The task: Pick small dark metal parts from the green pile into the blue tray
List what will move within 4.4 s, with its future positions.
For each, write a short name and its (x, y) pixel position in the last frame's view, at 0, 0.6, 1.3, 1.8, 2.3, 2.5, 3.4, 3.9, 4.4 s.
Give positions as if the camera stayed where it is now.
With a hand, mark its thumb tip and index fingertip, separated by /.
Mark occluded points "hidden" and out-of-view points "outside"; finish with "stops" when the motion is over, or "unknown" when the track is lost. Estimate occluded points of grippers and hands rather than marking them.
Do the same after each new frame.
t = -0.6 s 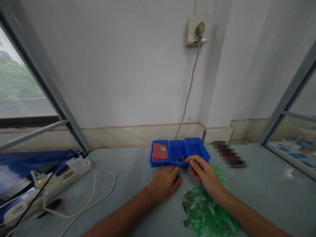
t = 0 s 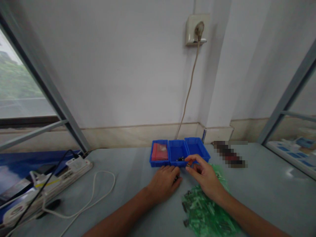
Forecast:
right hand: (187, 167)/(186, 161) (191, 158)/(187, 159) (189, 162)/(187, 160) stops

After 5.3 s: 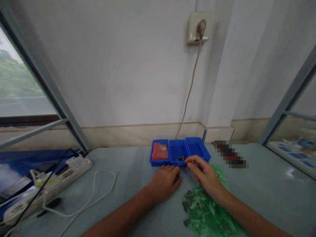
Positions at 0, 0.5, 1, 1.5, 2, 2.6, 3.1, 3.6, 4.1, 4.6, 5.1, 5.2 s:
small dark metal part: (195, 164) (195, 164) (193, 164) (193, 164) (191, 164) (191, 163) (191, 163) (190, 165) (188, 166) stops
right hand: (188, 162)/(186, 163) (187, 163)/(186, 164) (187, 164)/(185, 165) (187, 164)/(185, 164) (187, 164)/(185, 164) (188, 163)/(185, 164) (187, 164)/(185, 164) (186, 165)/(184, 166) (185, 166)/(183, 167) (185, 167)/(183, 169) stops

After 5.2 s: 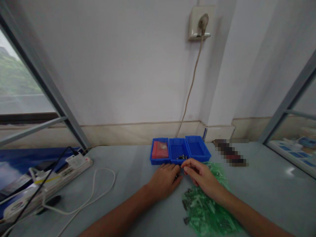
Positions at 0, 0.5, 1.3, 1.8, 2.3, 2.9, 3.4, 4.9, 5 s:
right hand: (184, 167)/(183, 169) (184, 166)/(183, 168) (188, 161)/(184, 163) (186, 164)/(184, 164) (186, 164)/(184, 164) (186, 164)/(184, 165) (186, 164)/(184, 166) (187, 162)/(184, 166) (188, 162)/(184, 166)

